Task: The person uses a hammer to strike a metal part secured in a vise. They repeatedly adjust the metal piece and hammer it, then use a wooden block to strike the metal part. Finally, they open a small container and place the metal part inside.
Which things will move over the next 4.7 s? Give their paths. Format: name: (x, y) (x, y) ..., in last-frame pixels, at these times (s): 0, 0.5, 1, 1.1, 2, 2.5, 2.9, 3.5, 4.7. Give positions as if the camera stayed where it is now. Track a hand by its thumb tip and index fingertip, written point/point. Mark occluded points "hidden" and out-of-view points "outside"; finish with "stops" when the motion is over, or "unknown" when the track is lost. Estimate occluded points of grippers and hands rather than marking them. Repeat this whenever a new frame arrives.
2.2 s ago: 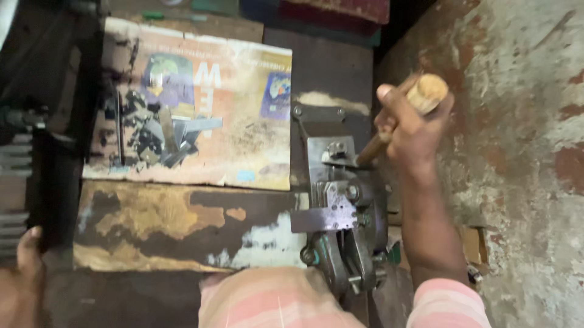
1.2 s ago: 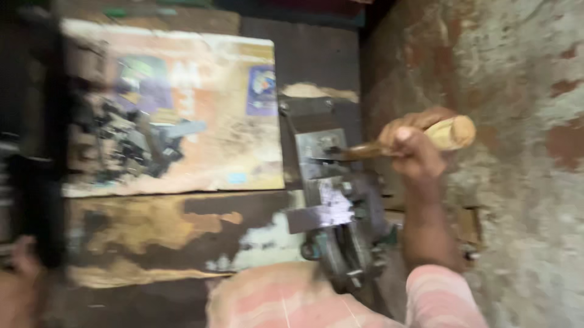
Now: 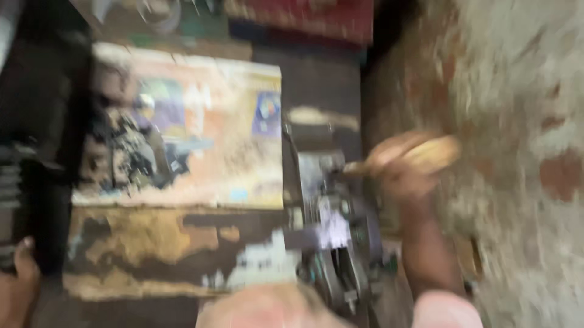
wooden-handled hammer: (388, 163) (383, 148) (397, 172) (408, 162) (394, 172) (381, 165) (458, 132) (381, 189) (405, 191)
right hand: (413, 155)/(420, 155) (395, 137)/(409, 142) (413, 169)/(432, 171) (424, 151)/(433, 165) (405, 154)/(417, 157) (376, 166)/(383, 170) (490, 93)/(498, 94) (422, 204)/(402, 189) (403, 195)/(394, 185)

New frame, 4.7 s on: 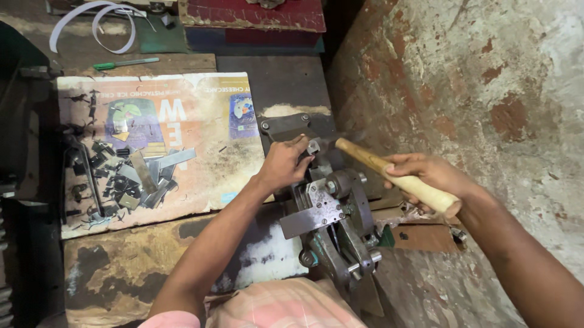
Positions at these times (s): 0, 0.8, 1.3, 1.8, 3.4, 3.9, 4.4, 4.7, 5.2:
wooden-handled hammer: (387, 170) (387, 176) (375, 191) (400, 172) (357, 136) (360, 144) (371, 142) (374, 136) (370, 143)
left hand: (309, 160)/(307, 143) (306, 161)/(306, 142) (304, 162)/(308, 141) (305, 163)/(305, 138) (88, 265)/(52, 240) unknown
right hand: (386, 173)/(376, 167) (382, 174)/(374, 167) (382, 179)/(378, 174) (402, 187)/(393, 159) (385, 91)/(384, 113) (400, 99)/(405, 115) (409, 106)/(414, 122) (420, 102)/(420, 114) (406, 96)/(409, 110)

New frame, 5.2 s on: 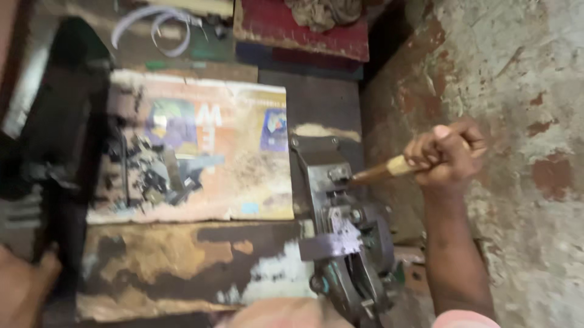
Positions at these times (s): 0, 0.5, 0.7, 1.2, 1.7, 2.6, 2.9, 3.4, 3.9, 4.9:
wooden-handled hammer: (400, 165) (393, 169) (415, 161) (401, 163) (396, 154) (357, 156) (358, 146) (411, 133) (294, 239) (382, 236)
left hand: (56, 235)/(18, 243) (56, 238)/(9, 240) (53, 236)/(21, 250) (57, 231)/(22, 242) (55, 230)/(17, 242) (48, 233)/outside (53, 243)/outside (46, 251)/outside (212, 267)/(218, 220) (21, 275)/outside
right hand: (449, 123)/(449, 139) (447, 128)/(450, 149) (465, 136)/(467, 145) (447, 128)/(452, 146) (449, 125)/(453, 140) (357, 117)/(371, 136) (359, 84)/(382, 103) (389, 71)/(396, 89) (443, 202)/(410, 214) (409, 219)/(409, 238)

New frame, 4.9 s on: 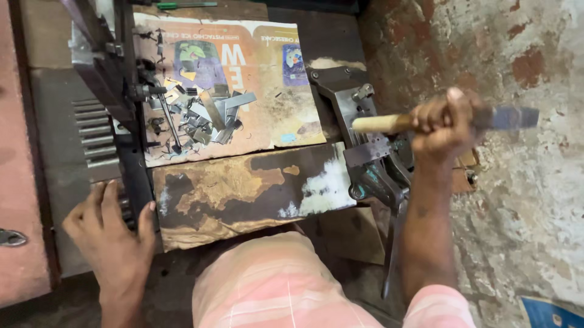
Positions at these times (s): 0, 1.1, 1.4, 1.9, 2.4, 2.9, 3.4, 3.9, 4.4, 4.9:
wooden-handled hammer: (438, 119) (323, 184) (324, 197) (362, 215) (389, 226) (388, 217) (394, 217) (391, 214) (378, 196) (412, 186)
long wooden block: hidden outside outside (241, 198) (348, 127) (338, 127) (355, 116) (400, 97) (385, 110) (384, 111)
left hand: (149, 204)/(114, 185) outside outside (227, 242)/(215, 199) (309, 151)/(319, 124) (302, 148)/(315, 120) (307, 132)/(313, 113) (355, 109)/(357, 72) (343, 123)/(332, 105) (346, 122)/(334, 110)
right hand: (459, 98)/(459, 114) (329, 170)/(340, 187) (324, 191)/(331, 204) (351, 210)/(357, 222) (373, 227)/(381, 238) (372, 210)/(377, 223) (384, 207)/(385, 221) (380, 206)/(380, 218) (383, 188)/(379, 197) (413, 164)/(411, 159)

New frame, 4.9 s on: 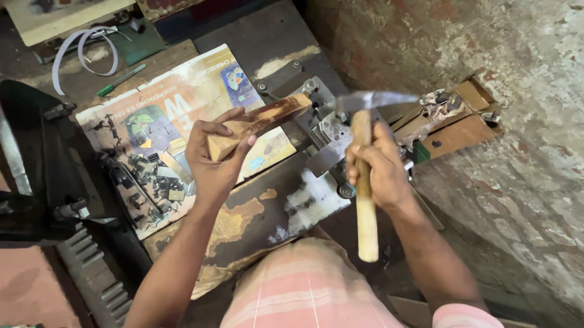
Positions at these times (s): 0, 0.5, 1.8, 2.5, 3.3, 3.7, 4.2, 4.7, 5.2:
wooden-handled hammer: (364, 169) (277, 148) (215, 172) (198, 185) (234, 184) (251, 171) (229, 193) (235, 175) (249, 179)
long wooden block: (259, 122) (199, 142) (195, 147) (205, 142) (214, 140) (218, 139) (197, 167) (203, 146) (207, 154)
left hand: (251, 136)/(227, 133) (240, 144)/(217, 116) (233, 144)/(215, 115) (244, 145)/(222, 116) (245, 143)/(225, 116) (249, 147)/(226, 123) (241, 151)/(219, 125) (243, 146)/(219, 119) (237, 147)/(215, 122)
right hand: (355, 143)/(355, 136) (265, 173)/(260, 141) (209, 201)/(127, 187) (197, 204)/(114, 199) (200, 207)/(161, 188) (230, 196)/(178, 174) (219, 197)/(169, 170) (216, 209)/(183, 194) (224, 193)/(175, 167)

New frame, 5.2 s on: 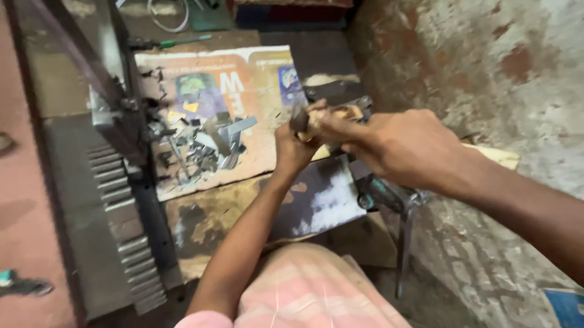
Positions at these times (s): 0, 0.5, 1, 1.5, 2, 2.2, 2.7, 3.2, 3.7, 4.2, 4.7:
wooden-handled hammer: (392, 141) (395, 155) (382, 167) (389, 162) (400, 164) (415, 166) (370, 180) (432, 166) (433, 136) (382, 169) (394, 161)
long wooden block: (335, 117) (337, 118) (338, 128) (343, 120) (346, 119) (352, 124) (333, 130) (357, 114) (348, 115) (340, 120) (336, 120)
left hand: (331, 125)/(324, 97) (329, 133)/(316, 108) (319, 140)/(305, 119) (342, 132)/(327, 108) (335, 137)/(321, 113) (334, 141)/(323, 117) (312, 149)/(297, 132) (355, 127)/(340, 104) (342, 128)/(326, 108) (337, 135)/(319, 115) (329, 137)/(314, 118)
right hand: (355, 148)/(322, 114) (387, 130)/(394, 102) (371, 142)/(386, 114) (383, 147)/(395, 121) (394, 150)/(409, 118) (410, 140)/(438, 107) (354, 159)/(364, 129) (427, 148)/(440, 118) (432, 128)/(462, 101) (378, 151)/(390, 122) (383, 142)/(398, 113)

